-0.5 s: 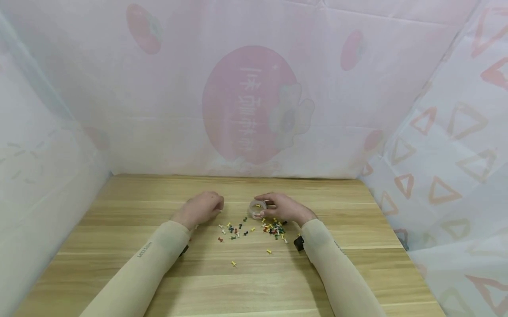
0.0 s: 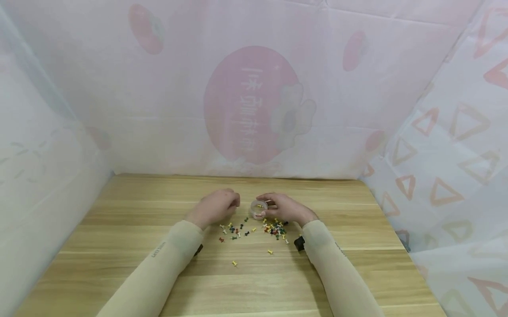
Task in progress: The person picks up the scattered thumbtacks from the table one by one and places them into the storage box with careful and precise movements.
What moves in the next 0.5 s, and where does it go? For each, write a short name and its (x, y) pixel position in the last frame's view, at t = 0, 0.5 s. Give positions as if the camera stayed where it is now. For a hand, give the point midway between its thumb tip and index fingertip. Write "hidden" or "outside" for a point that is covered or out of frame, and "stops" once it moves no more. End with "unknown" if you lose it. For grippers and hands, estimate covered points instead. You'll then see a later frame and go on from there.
left hand: (231, 206) (244, 206)

